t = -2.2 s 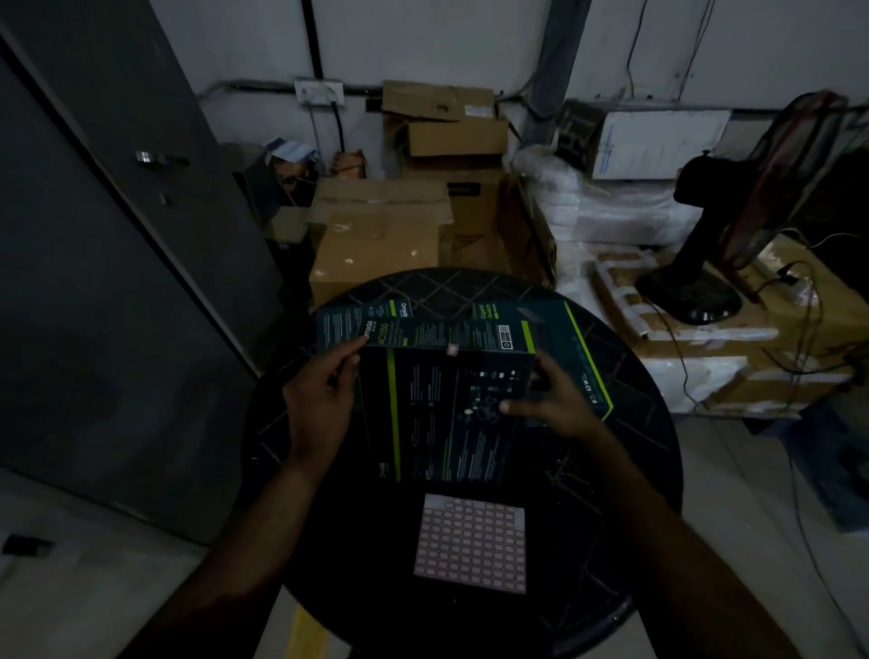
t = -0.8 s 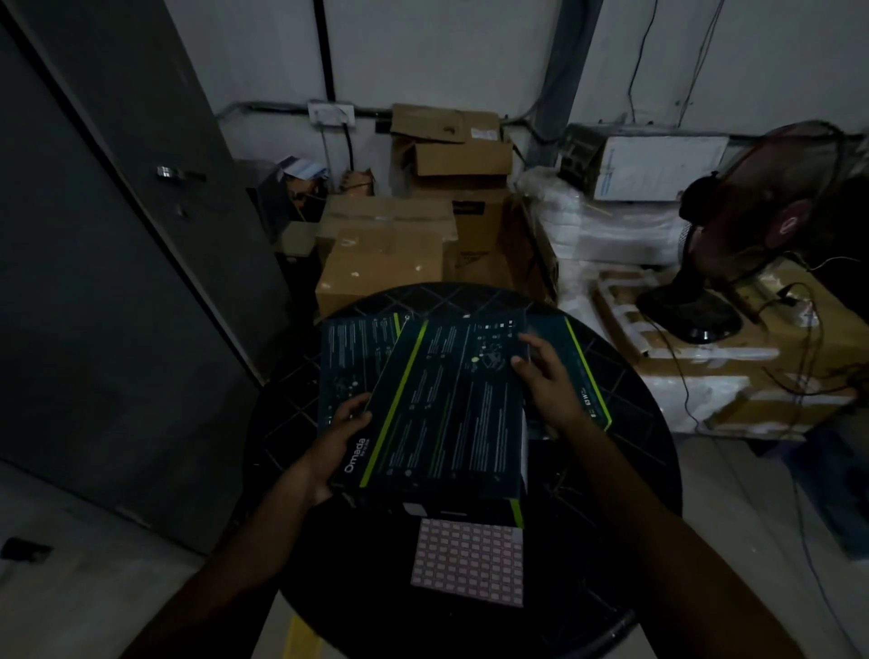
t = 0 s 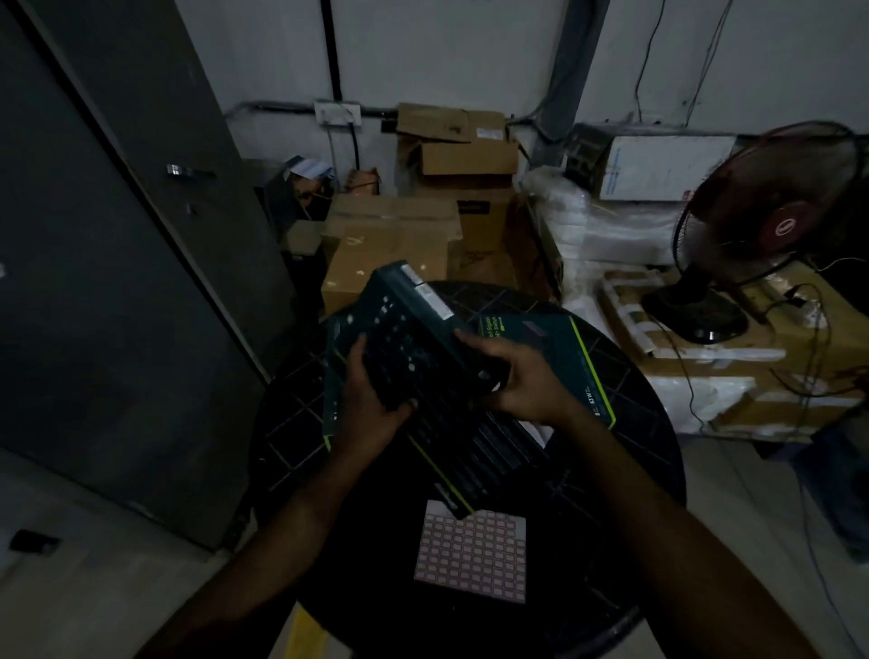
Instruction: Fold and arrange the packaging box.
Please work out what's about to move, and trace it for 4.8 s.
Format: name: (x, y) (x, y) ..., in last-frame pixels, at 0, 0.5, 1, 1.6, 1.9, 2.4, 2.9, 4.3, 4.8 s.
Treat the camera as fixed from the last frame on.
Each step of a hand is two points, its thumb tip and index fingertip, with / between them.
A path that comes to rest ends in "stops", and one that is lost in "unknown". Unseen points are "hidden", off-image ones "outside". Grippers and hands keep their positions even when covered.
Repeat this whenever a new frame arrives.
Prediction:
dark green Omada box: (437, 387) (427, 417) (435, 401) (449, 401) (452, 401) (447, 402) (453, 395) (460, 394) (463, 394)
left hand: (422, 398)/(366, 338) (424, 433)/(436, 361) (410, 406)/(425, 354) (424, 392)/(428, 340) (414, 399)/(411, 363) (438, 378)/(445, 363) (397, 379)/(400, 363) (480, 417)/(481, 392) (482, 426)/(481, 400)
right hand: (465, 407)/(460, 333) (450, 430)/(422, 394) (504, 389)/(502, 351) (499, 407)/(489, 330) (486, 393)/(461, 340) (456, 372)/(455, 365) (511, 374)/(518, 364) unknown

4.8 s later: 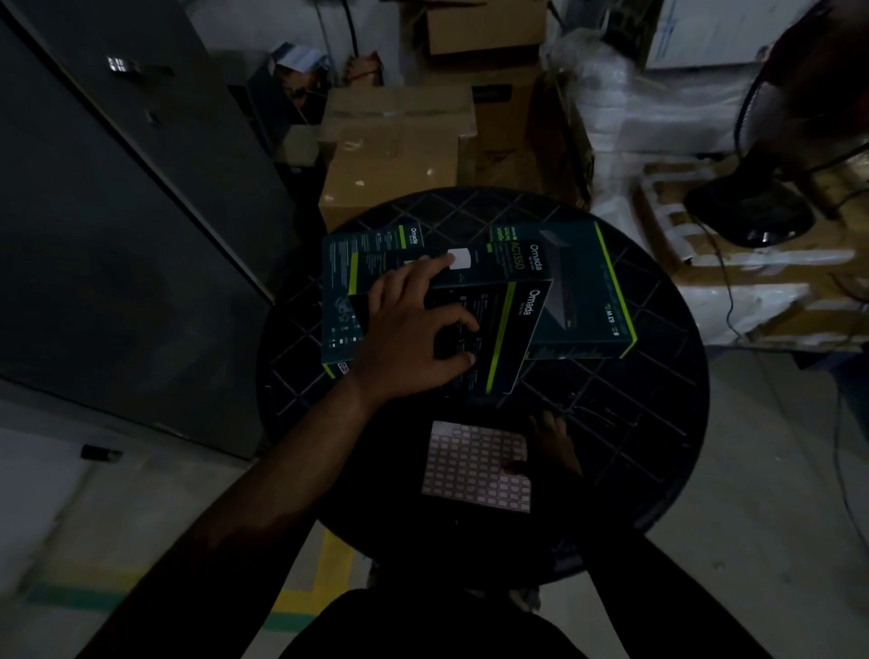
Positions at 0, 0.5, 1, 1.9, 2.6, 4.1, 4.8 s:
dark green Omada box: (452, 323) (452, 321) (443, 302) stops
red and white sticker sheet: (478, 466) (465, 441) (427, 389) (422, 369) (443, 348) (442, 355) (441, 399)
left hand: (473, 358)/(474, 329) (473, 352)/(477, 323) (449, 303)/(451, 308) (452, 306)/(456, 306) (454, 305)/(459, 301) (455, 305)/(457, 304) (442, 299)/(453, 270)
right hand: (505, 468)/(519, 421) (483, 439)/(496, 405) (475, 339)/(489, 302) (469, 310)/(471, 297) (462, 306)/(469, 288) (492, 280)/(482, 295) (501, 369)/(490, 371)

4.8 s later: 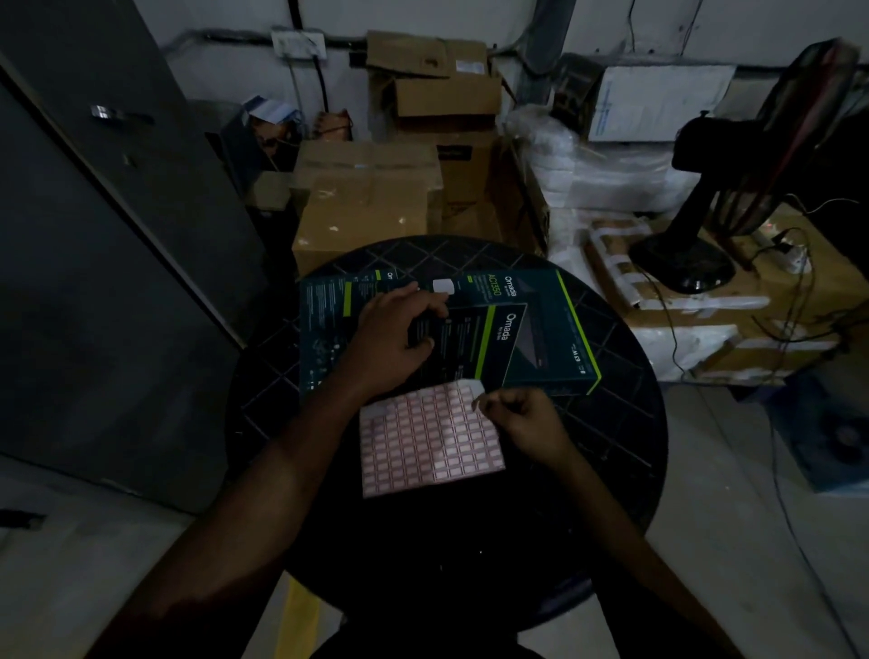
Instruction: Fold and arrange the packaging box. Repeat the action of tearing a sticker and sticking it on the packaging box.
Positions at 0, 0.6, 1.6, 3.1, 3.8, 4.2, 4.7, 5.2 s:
dark green Omada box: (434, 342) (439, 354) (432, 355) (433, 360) stops
red and white sticker sheet: (430, 438) (456, 488) stops
left hand: (432, 341)/(443, 314) (430, 356)/(451, 306) (411, 334)/(422, 311) (415, 341)/(424, 319) (416, 343)/(426, 324) (414, 343)/(425, 322) (415, 341)/(424, 325) (413, 337)/(425, 316)
right hand: (485, 407)/(475, 409) (491, 459)/(489, 458) (451, 310)/(445, 302) (445, 330)/(442, 320) (454, 307)/(447, 307) (449, 314)/(447, 316) (448, 326)/(442, 322) (452, 316)/(448, 311)

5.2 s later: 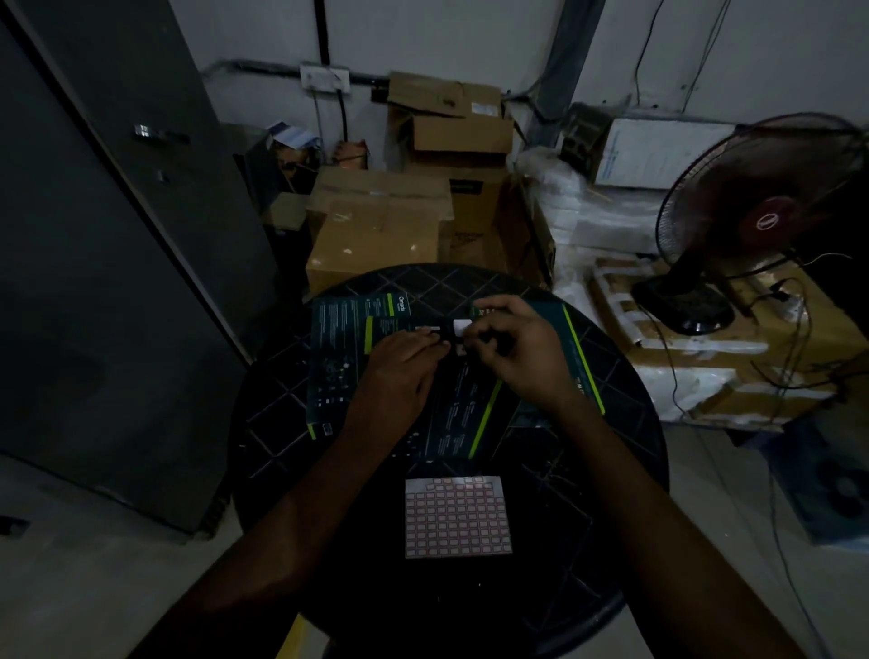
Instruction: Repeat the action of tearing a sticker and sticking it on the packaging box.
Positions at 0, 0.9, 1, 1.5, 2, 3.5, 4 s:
dark green Omada box: (448, 387) (448, 385) (448, 385) (449, 387) (450, 387) (450, 392) (464, 439)
left hand: (430, 360)/(442, 341) (420, 367)/(439, 331) (416, 369)/(440, 332) (416, 374)/(440, 340) (418, 378)/(440, 342) (367, 348)/(380, 353) (376, 396)/(387, 408)
right hand: (469, 342)/(465, 338) (459, 348)/(470, 317) (459, 355)/(466, 316) (461, 352)/(461, 326) (468, 354)/(463, 346) (554, 341)/(523, 347) (523, 388)/(520, 412)

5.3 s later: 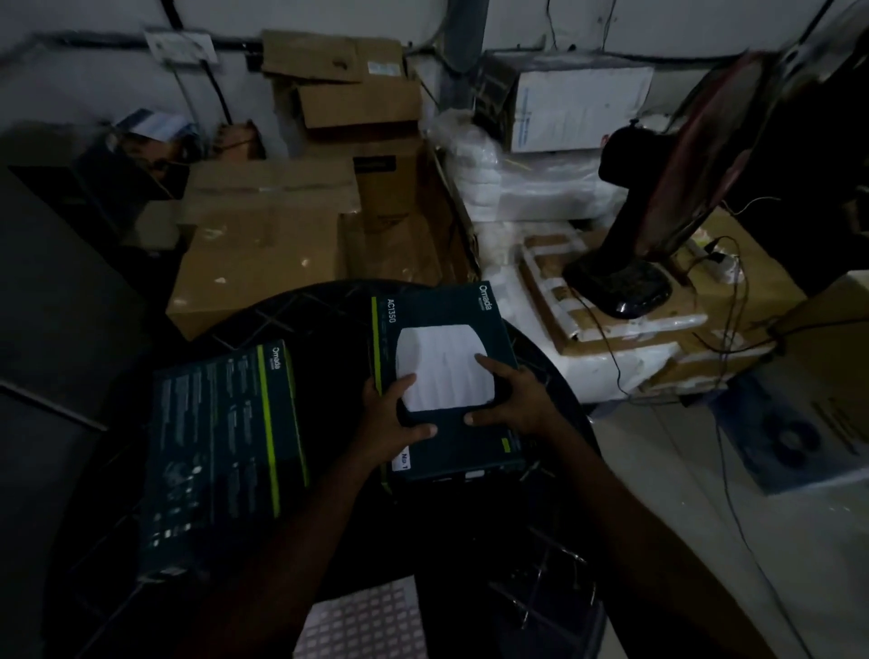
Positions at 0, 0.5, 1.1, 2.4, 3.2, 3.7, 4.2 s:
dark green Omada box: (221, 455) (221, 455) (221, 455) (221, 515) (253, 522) (235, 511) (231, 522)
left hand: (435, 430)/(411, 376) (439, 438)/(421, 388) (325, 527)/(309, 461) (92, 577)/(18, 477) (150, 548)/(76, 541) (133, 552)/(157, 466) (154, 596)/(165, 438)
right hand: (464, 428)/(476, 362) (467, 429)/(473, 366) (370, 477)/(382, 426) (206, 532)/(213, 437) (203, 558)/(252, 450) (101, 620)/(216, 510) (210, 532)/(184, 494)

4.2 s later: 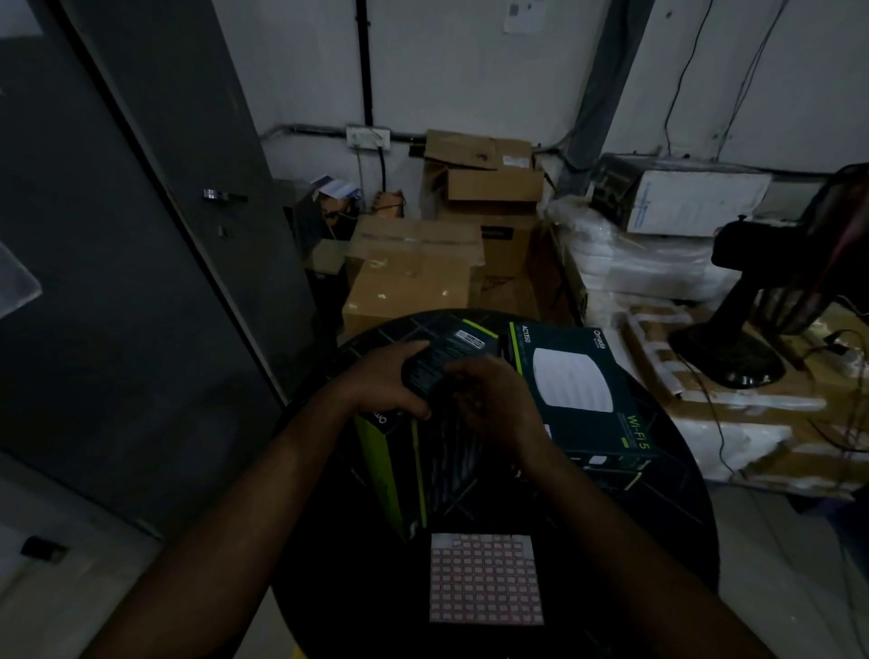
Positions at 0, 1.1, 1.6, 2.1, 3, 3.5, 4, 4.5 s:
dark green Omada box: (428, 428) (461, 432) (463, 437) (467, 436) (457, 441) (458, 449) (453, 460) (452, 465)
red and white sticker sheet: (485, 579) (485, 579) (468, 554) (450, 527) (461, 436) (450, 430) (435, 428) (432, 433)
left hand: (428, 422)/(426, 347) (451, 409)/(475, 371) (451, 425)/(470, 388) (454, 424)/(473, 389) (457, 391)/(463, 380) (458, 397)/(460, 386) (455, 392)/(464, 378) (462, 396)/(472, 380)
right hand: (460, 396)/(448, 371) (490, 511)/(482, 508) unknown

